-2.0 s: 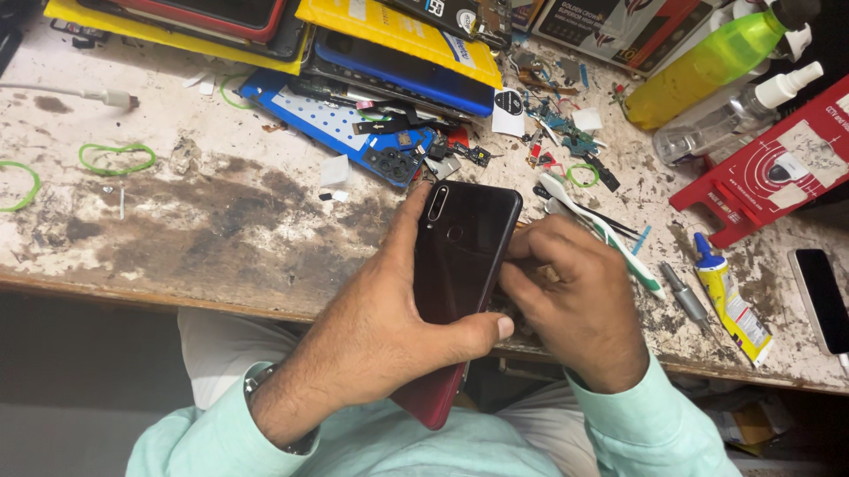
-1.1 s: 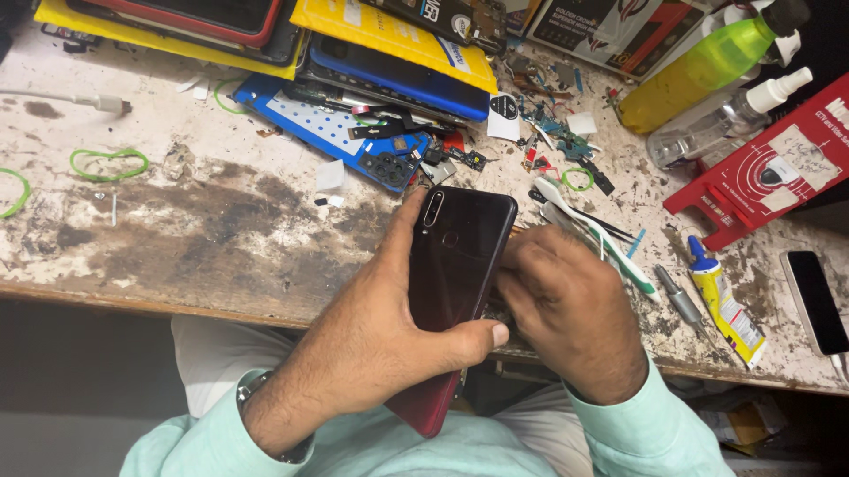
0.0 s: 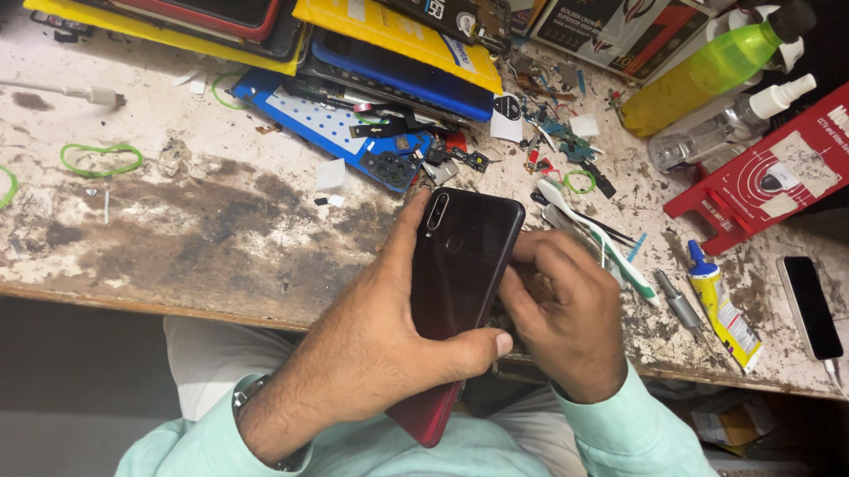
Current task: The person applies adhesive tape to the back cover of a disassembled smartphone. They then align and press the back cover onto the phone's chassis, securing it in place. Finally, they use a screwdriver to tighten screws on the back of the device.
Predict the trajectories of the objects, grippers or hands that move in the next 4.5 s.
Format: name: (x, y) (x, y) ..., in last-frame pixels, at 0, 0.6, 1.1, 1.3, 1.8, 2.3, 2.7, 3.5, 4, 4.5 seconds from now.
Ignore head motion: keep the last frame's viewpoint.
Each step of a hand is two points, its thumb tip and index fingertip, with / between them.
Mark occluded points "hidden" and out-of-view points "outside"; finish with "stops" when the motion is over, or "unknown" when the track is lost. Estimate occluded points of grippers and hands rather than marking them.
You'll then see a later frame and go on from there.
right hand: (505, 268)/(509, 249) (509, 267)/(514, 253) (500, 286)/(505, 247) (500, 290)/(498, 252) (517, 284)/(502, 261) (518, 287)/(503, 263) (526, 280)/(512, 256) (516, 289)/(499, 261) (491, 307)/(494, 256) (491, 324)/(497, 256)

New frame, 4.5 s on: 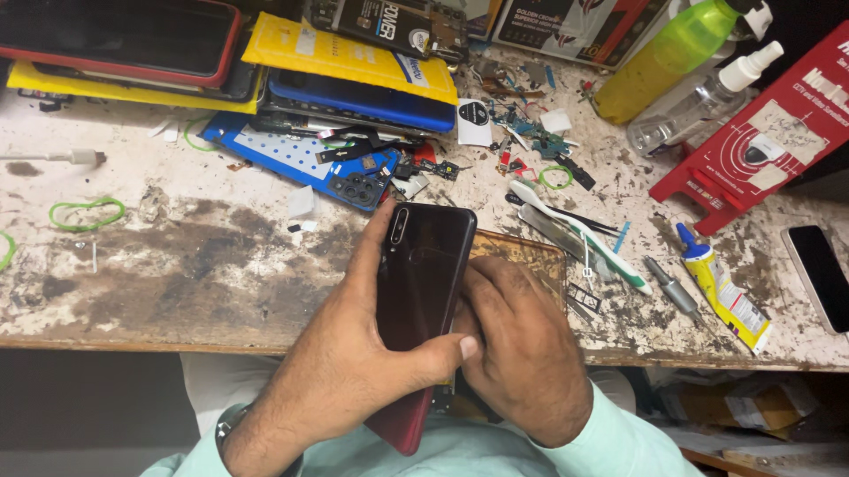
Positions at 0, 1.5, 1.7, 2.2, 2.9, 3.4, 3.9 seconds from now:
dark red phone back cover: (415, 319) (416, 320) (418, 320) (420, 322) (417, 320) (421, 323) (377, 293)
phone chassis with exposed battery: (448, 371) (457, 319) (459, 320) (460, 321) (459, 318) (461, 324) (431, 304)
left hand: (461, 348)/(378, 199) (460, 350)/(386, 202) (462, 352)/(387, 203) (464, 352)/(388, 206) (463, 350)/(383, 206) (464, 359)/(391, 208) (415, 334)/(366, 203)
right hand: (466, 332)/(462, 265) (475, 317)/(469, 267) (475, 323)/(470, 266) (471, 277)/(474, 256) (473, 269)/(473, 250) (479, 271)/(478, 239) (680, 249)/(681, 230)

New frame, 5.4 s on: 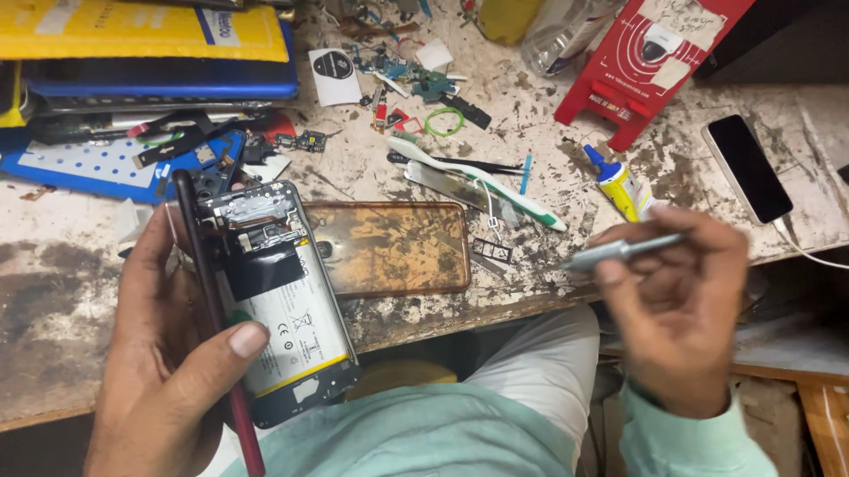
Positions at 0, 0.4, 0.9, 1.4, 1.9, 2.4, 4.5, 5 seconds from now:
dark red phone back cover: (214, 315) (214, 318) (223, 328) (189, 333) (109, 349) outside hidden hidden
phone chassis with exposed battery: (279, 302) (277, 303) (294, 306) (260, 311) (193, 316) (114, 339) hidden (126, 309)
silver precision screwdriver: (624, 250) (550, 272) (522, 278) (469, 280) (490, 280) (503, 276) (587, 208) (504, 337)
left hand: (251, 338)/(178, 206) (252, 339)/(176, 208) (268, 341)/(184, 214) (217, 354)/(151, 219) (149, 360)/(77, 217) (6, 399)/outside unknown
right hand: (610, 256)/(666, 206) (551, 285)/(594, 247) (541, 299)/(559, 281) (497, 305)/(482, 284) (497, 313)/(440, 273) (501, 311)/(448, 267) (569, 218)/(564, 193) (480, 334)/(477, 292)

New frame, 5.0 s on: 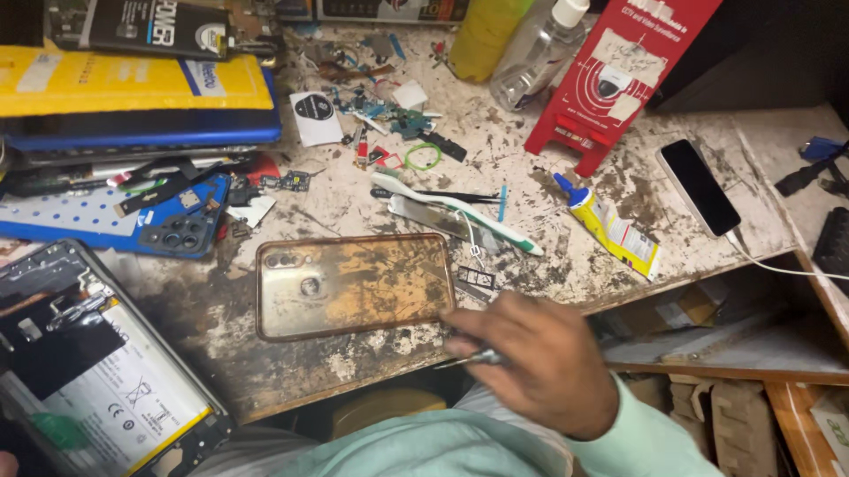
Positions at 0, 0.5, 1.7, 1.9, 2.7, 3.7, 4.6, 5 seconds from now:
dark red phone back cover: hidden outside outside outside outside (14, 403) (95, 346) (153, 334)
phone chassis with exposed battery: (96, 364) (98, 381) (97, 382) (97, 379) (83, 394) (108, 367) (214, 345) (242, 338)
silver precision screwdriver: (483, 356) (474, 351) (481, 187) (471, 191) (455, 181) (586, 254) (612, 261) (619, 259)
amber translucent phone case: (356, 285) (344, 289) (377, 163) (369, 161) (353, 165) (360, 158) stops
left hand: (39, 443)/(14, 358) (32, 453)/outside (26, 461)/outside (29, 455)/outside (16, 456)/outside (124, 409)/(39, 296) (186, 376)/(101, 266) (219, 369)/(140, 251)
right hand: (461, 356)/(454, 315) (447, 324)/(445, 312) (463, 194)/(463, 177) (452, 202)/(452, 181) (439, 201)/(436, 176) (553, 256)/(555, 235) (598, 289)/(608, 250) (600, 261)/(637, 241)

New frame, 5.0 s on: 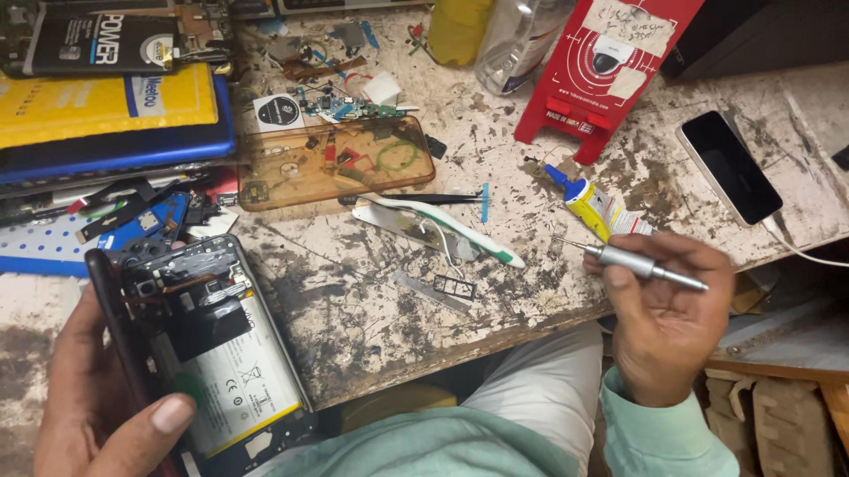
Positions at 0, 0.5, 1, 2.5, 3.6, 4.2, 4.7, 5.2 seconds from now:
dark red phone back cover: (130, 360) (134, 355) (128, 353) (212, 383) (214, 386) (214, 389) stops
phone chassis with exposed battery: (223, 358) (226, 352) (222, 354) (256, 371) (262, 368) (263, 370) (266, 370) (258, 385)
silver precision screwdriver: (637, 265) (621, 266) (603, 268) (395, 324) (415, 309) (396, 261) (394, 253) (380, 317)
left hand: (196, 393)/(117, 275) (197, 391)/(117, 276) (205, 388)/(122, 275) (248, 411)/(168, 266) (256, 409)/(164, 270) (258, 408)/(163, 270) (259, 412)/(167, 271) (249, 420)/(164, 272)
right hand: (614, 267)/(659, 245) (596, 266)/(653, 248) (580, 274)/(630, 253) (399, 340)/(390, 316) (420, 357)/(349, 315) (396, 276)/(385, 245) (389, 274)/(377, 241) (378, 334)/(347, 305)

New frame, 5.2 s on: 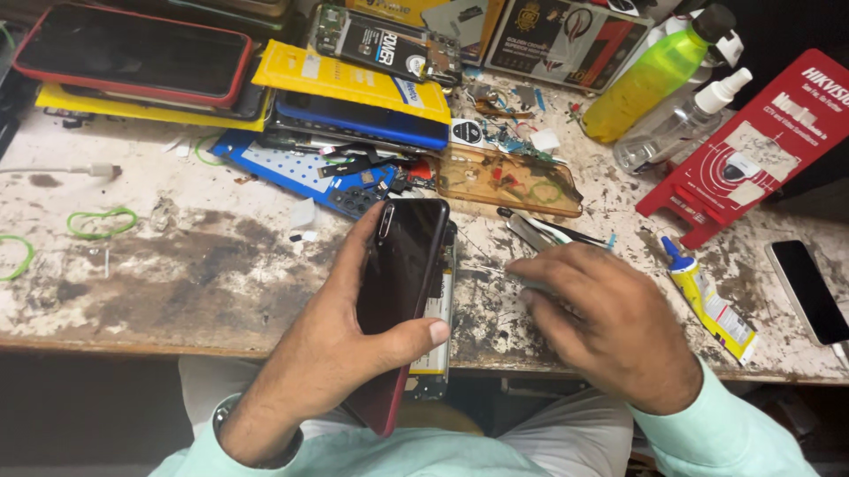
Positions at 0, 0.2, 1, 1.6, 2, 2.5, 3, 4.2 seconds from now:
silver precision screwdriver: (541, 289) hidden hidden (543, 335) (547, 317) (611, 321) (602, 312) (560, 295)
right hand: (532, 303)/(519, 271) (526, 323)/(504, 289) (515, 327)/(503, 295) (529, 342)/(486, 293) (530, 323)/(534, 291) (609, 334)/(589, 284) (585, 329)/(606, 289) (546, 305)/(580, 286)

